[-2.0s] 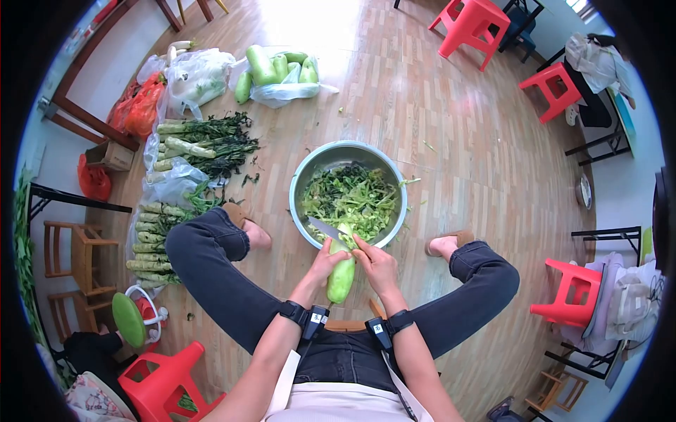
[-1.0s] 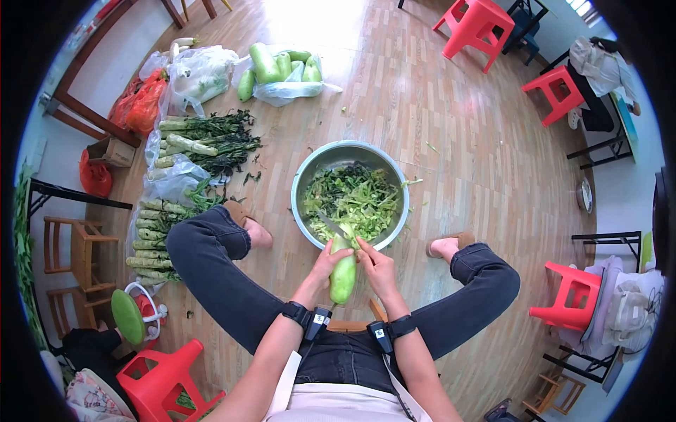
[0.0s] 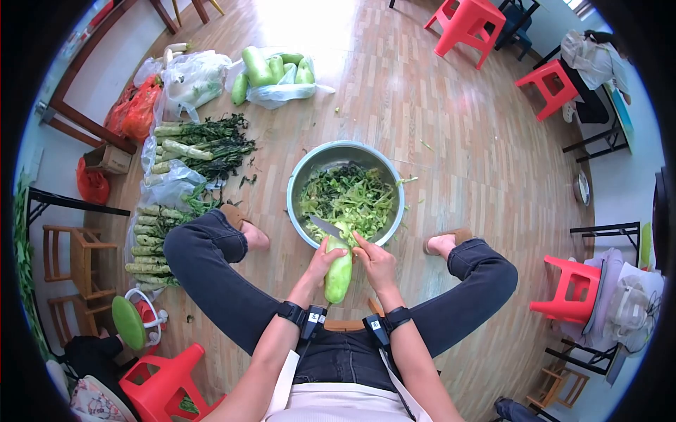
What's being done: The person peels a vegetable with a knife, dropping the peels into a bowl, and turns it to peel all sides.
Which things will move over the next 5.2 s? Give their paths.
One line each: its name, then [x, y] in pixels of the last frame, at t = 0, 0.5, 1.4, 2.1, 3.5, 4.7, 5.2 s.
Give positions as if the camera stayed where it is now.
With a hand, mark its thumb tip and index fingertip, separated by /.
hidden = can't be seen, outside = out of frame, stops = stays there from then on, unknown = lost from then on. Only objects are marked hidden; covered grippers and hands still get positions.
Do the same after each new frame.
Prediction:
small kitchen knife: [337, 232] [337, 239] [340, 235] [364, 226] [347, 233] [336, 233] [368, 228]
left hand: [345, 251]/[343, 239] [344, 250]/[331, 235] [346, 254]/[341, 241] [345, 252]/[341, 237] [345, 254]/[341, 240] [334, 241]/[337, 237] [340, 244]/[347, 238]
right hand: [354, 250]/[357, 236] [356, 254]/[355, 241] [356, 251]/[359, 235] [370, 244]/[368, 236] [358, 245]/[352, 241] [354, 251]/[354, 237] [372, 244]/[364, 244]

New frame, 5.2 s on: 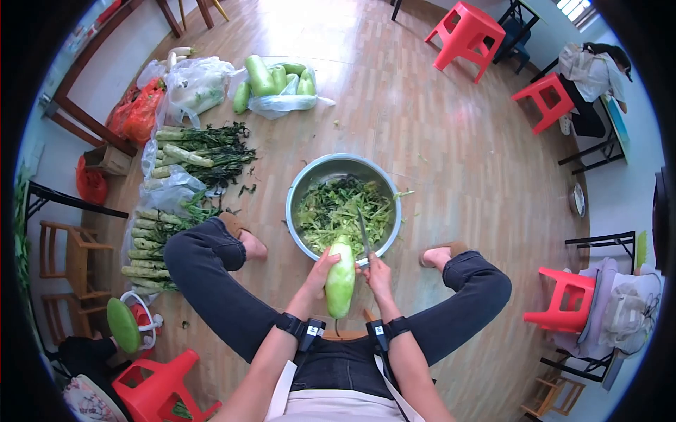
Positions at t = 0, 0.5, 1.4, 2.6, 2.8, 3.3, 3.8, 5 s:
small kitchen knife: [365, 241] [331, 248] [335, 244] [375, 238] [343, 237] [350, 236] [333, 245] [329, 245]
left hand: [339, 255]/[346, 250] [321, 247]/[333, 248] [328, 251]/[331, 250] [331, 252]/[346, 257] [326, 248]/[340, 253] [337, 257]/[343, 253] [335, 255]/[332, 248] [324, 250]/[335, 249]
right hand: [369, 256]/[361, 256] [350, 267]/[351, 253] [355, 265]/[354, 252] [374, 251]/[378, 239] [361, 260]/[361, 246] [361, 258]/[364, 246] [352, 266]/[351, 252] [350, 261]/[351, 248]

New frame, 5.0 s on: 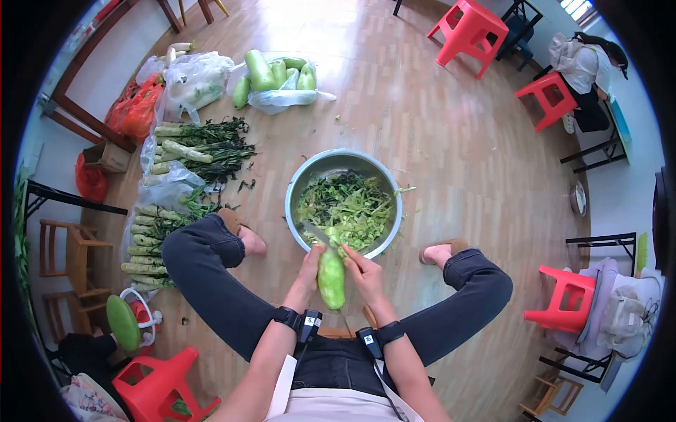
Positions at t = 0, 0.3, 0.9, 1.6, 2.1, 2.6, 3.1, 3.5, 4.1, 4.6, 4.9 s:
small kitchen knife: [328, 242] [327, 245] [374, 235] [325, 246] [327, 247] [329, 248] [324, 244] [328, 250] [328, 245] [359, 233] [325, 229]
right hand: [350, 259]/[351, 245] [344, 264]/[345, 248] [376, 245]/[375, 235] [344, 263]/[345, 248] [344, 263]/[346, 246] [348, 262]/[349, 246] [344, 263]/[344, 249] [347, 265]/[348, 248] [347, 261]/[348, 244] [370, 254]/[374, 243] [347, 249]/[348, 237]

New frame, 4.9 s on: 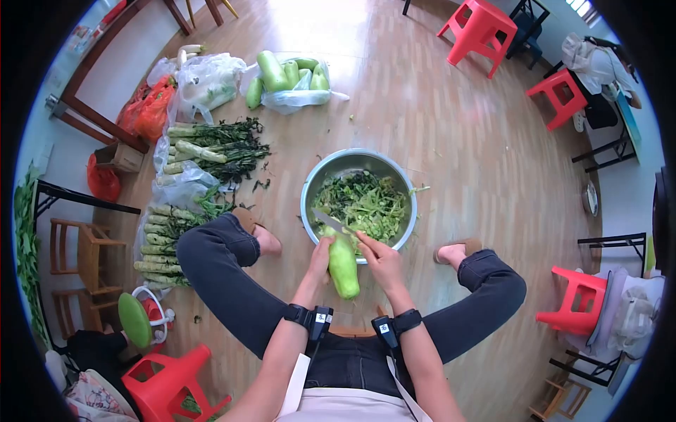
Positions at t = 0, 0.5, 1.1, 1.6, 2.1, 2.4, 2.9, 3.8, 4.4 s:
pale green gourd: [342, 262] [344, 269] [345, 268] [346, 273] stops
small kitchen knife: [341, 228] [339, 241] [343, 239] [340, 245] [343, 240] [386, 235] [343, 240] stops
left hand: [332, 240]/[340, 239] [334, 239]/[346, 241] [333, 238]/[347, 243] [336, 242]/[350, 245] [339, 243]/[354, 248] [337, 243]/[355, 249] [342, 246]/[351, 246] stops
right hand: [364, 248]/[364, 237] [362, 258]/[360, 245] [368, 256]/[366, 245] [360, 260]/[360, 247] [363, 257]/[364, 243] [387, 244]/[385, 237] [361, 258]/[363, 245] stops

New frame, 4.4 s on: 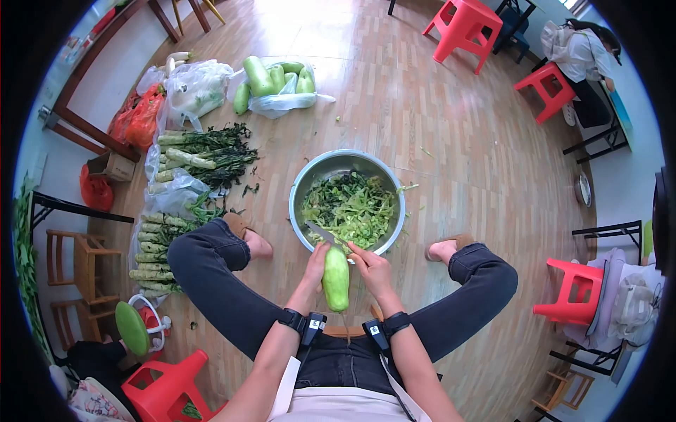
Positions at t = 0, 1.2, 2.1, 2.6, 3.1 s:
small kitchen knife: [333, 238] [333, 240] [329, 242] [362, 232] [349, 237]
right hand: [353, 257]/[353, 245] [352, 261]/[354, 246] [352, 263]/[353, 249] [368, 250]/[365, 242] [357, 256]/[355, 245]

